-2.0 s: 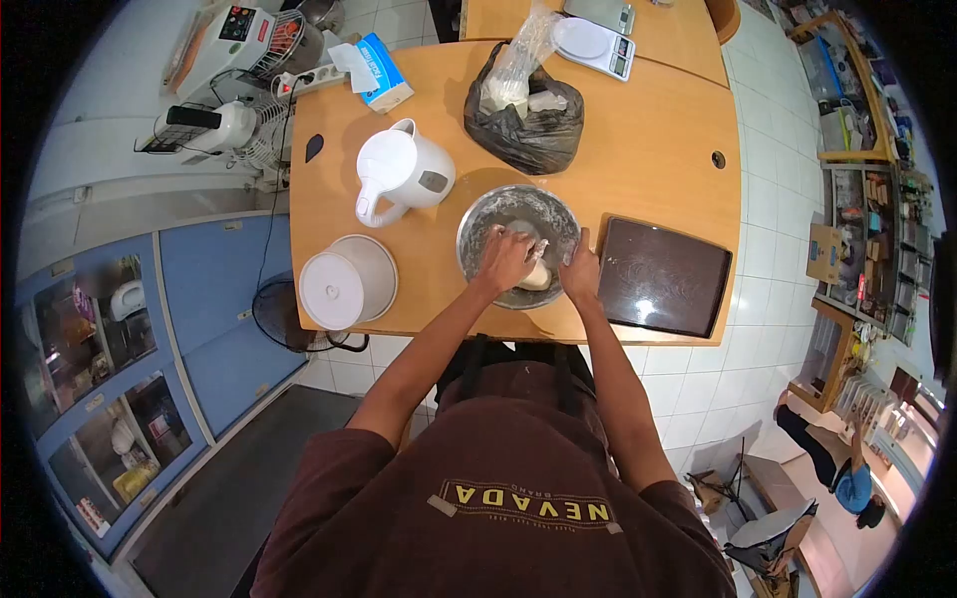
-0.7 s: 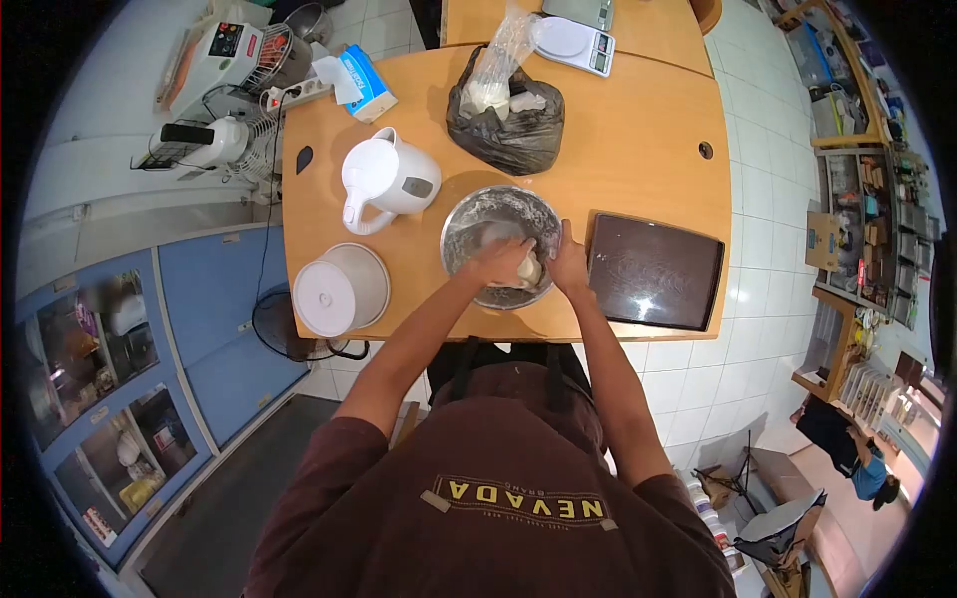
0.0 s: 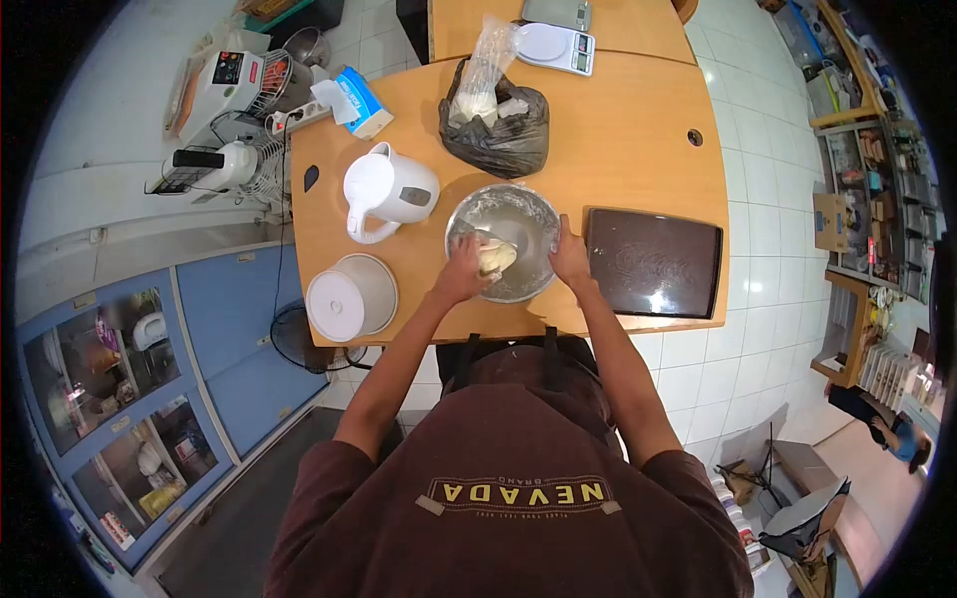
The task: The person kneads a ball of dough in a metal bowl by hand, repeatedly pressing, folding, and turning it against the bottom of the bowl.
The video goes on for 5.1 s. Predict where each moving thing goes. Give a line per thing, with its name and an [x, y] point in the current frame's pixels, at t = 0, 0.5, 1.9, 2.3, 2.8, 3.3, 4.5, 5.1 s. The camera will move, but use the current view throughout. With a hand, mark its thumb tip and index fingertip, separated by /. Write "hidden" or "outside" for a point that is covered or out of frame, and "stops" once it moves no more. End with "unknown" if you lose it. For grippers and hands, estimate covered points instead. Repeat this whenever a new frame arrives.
ball of dough: [492, 257] [498, 257] [497, 256] [512, 260] [508, 268] [496, 277] stops
metal mixing bowl: [504, 242] [503, 244] [501, 246] [500, 247] [488, 269] [491, 285] stops
left hand: [498, 277]/[484, 238] [524, 258]/[510, 240] [508, 266]/[487, 233] [512, 291]/[500, 238] [511, 292]/[479, 245] [497, 291]/[480, 262] [484, 294]/[479, 271] [468, 281]/[480, 270]
right hand: [552, 250]/[562, 221] [551, 249]/[560, 219] [548, 248]/[556, 222] [549, 252]/[556, 226] [537, 274]/[539, 253] [500, 293]/[516, 253] [503, 299]/[511, 269] [488, 300]/[492, 259]

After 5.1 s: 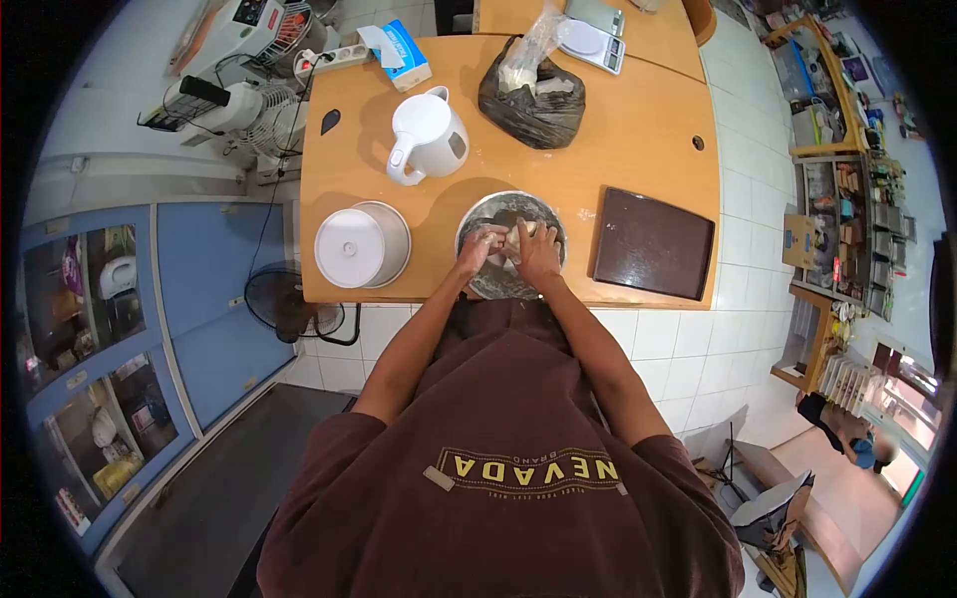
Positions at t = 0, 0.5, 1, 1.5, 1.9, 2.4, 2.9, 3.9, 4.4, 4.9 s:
ball of dough: [522, 242] [507, 241] [507, 242] [509, 242] [513, 248] [504, 245] [504, 252] [498, 256] stops
left hand: [493, 236]/[505, 228] [490, 216]/[512, 224] [492, 217]/[502, 217] [503, 222]/[505, 221] [516, 234]/[506, 215] [492, 215]/[512, 223] [495, 219]/[512, 228] [486, 228]/[506, 232] [501, 230]/[487, 232] [504, 234]/[482, 223]
right hand: [511, 258]/[520, 217] [505, 234]/[512, 215] [522, 213]/[530, 221] [529, 213]/[513, 219] [528, 213]/[520, 226] [517, 227]/[523, 215] [518, 215]/[520, 222] [523, 218]/[522, 225] [509, 274]/[506, 232] [501, 271]/[503, 248]

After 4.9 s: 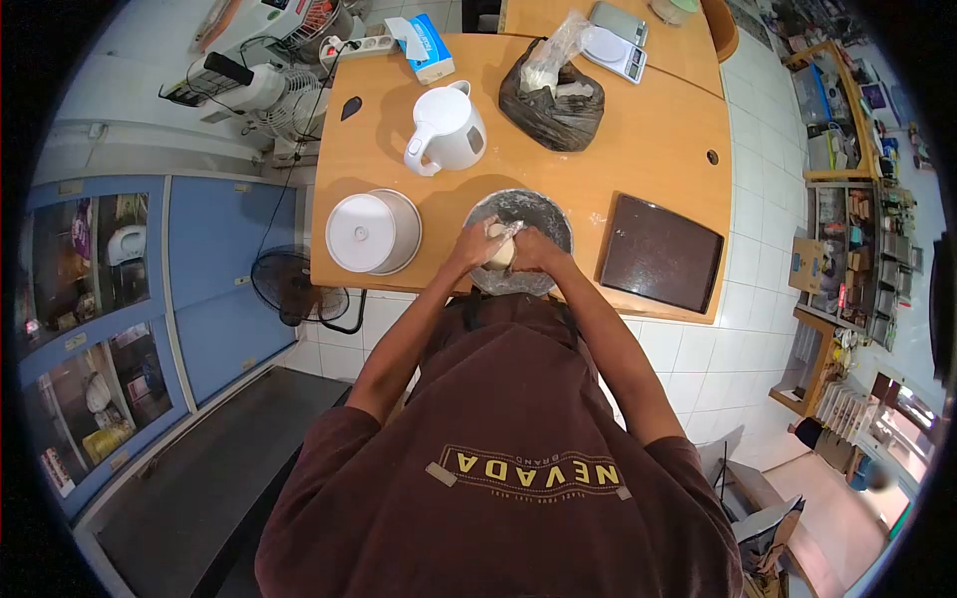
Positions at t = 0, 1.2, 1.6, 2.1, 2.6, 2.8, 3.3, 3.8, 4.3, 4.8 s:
ball of dough: [501, 248] [517, 242] [522, 249] [513, 246] [508, 242] [513, 240] [513, 238] [506, 237] [514, 240] [509, 248]
left hand: [515, 230]/[494, 219] [511, 232]/[507, 221] [478, 233]/[464, 212] stops
right hand: [509, 267]/[513, 244] [512, 258]/[522, 227] [515, 260]/[532, 232] [494, 247]/[499, 233] [506, 200]/[494, 208] [526, 217]/[521, 214] [488, 241]/[496, 226] [502, 228]/[504, 216] [490, 232]/[497, 225] [503, 214]/[511, 223]

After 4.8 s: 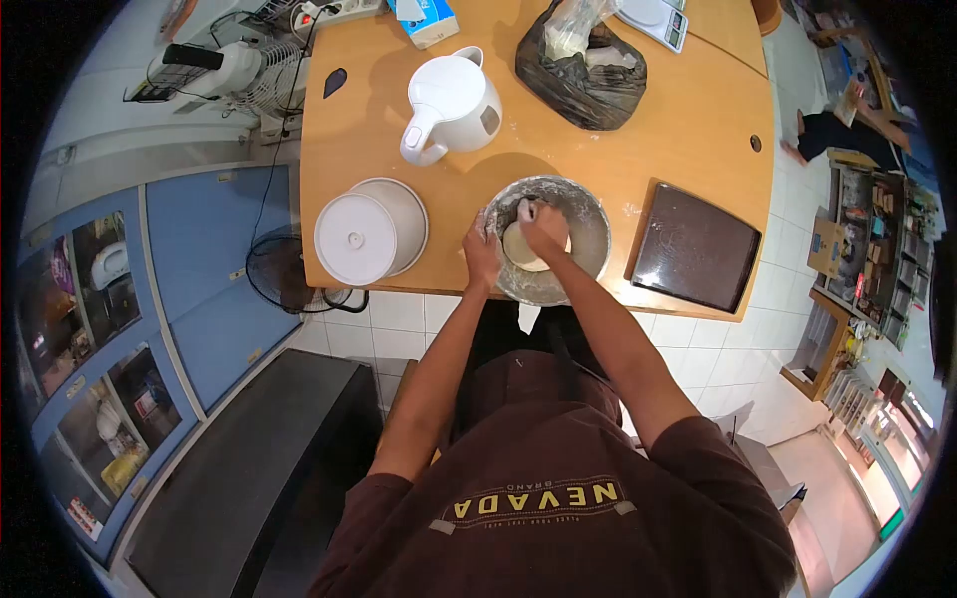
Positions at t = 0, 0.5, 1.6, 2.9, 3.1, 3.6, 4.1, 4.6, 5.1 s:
ball of dough: [531, 245] [538, 251] [538, 250] [546, 240] [548, 252] [545, 252] [545, 251] [560, 248] [556, 244]
left hand: [490, 230]/[484, 206] [501, 236]/[496, 211] [505, 226]/[502, 205] [507, 220]/[508, 198] [508, 221]/[507, 199] [512, 219]/[516, 197] stops
right hand: [524, 206]/[533, 215] [530, 238]/[542, 226] [523, 255]/[516, 225] [549, 216]/[566, 210] [555, 240]/[566, 222] [533, 260]/[535, 228] [531, 251]/[536, 220] [537, 257]/[538, 230] [532, 266]/[534, 224]

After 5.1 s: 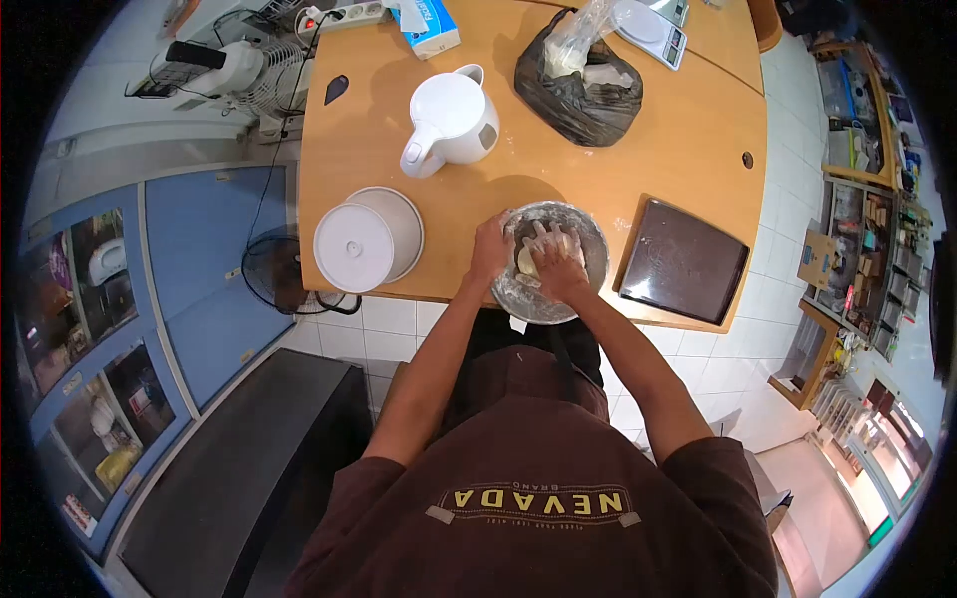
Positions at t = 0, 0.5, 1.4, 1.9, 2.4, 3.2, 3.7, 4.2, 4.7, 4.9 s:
right hand: [524, 277]/[526, 237] [522, 267]/[536, 233] [521, 279]/[518, 234] [522, 273]/[532, 247] [544, 237]/[550, 229] [512, 252]/[518, 225] [540, 225]/[541, 219] [518, 253]/[525, 236] [524, 227]/[540, 219] [520, 233]/[535, 223]

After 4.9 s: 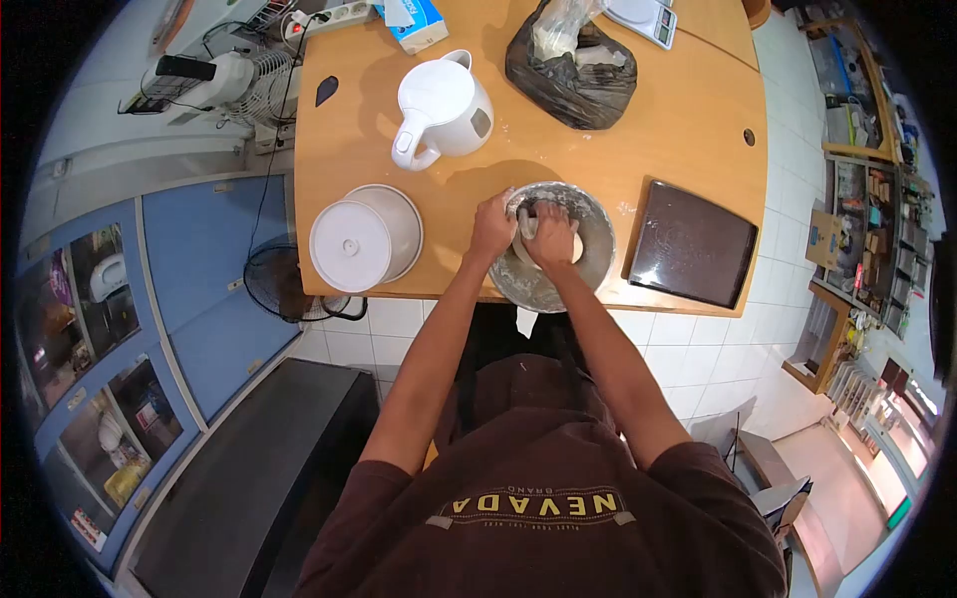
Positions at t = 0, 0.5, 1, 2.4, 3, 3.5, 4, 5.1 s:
left hand: [509, 210]/[510, 187] [509, 210]/[510, 187] [509, 213]/[509, 188] [514, 213]/[517, 193] [514, 214]/[516, 190] [516, 211]/[517, 187] [521, 217]/[523, 194] [529, 217]/[531, 192]
right hand: [522, 222]/[537, 211] [540, 260]/[538, 213] [536, 241]/[549, 217] [519, 252]/[529, 221] [550, 263]/[540, 230] [534, 247]/[548, 206] [527, 267]/[526, 233] [535, 240]/[540, 221]

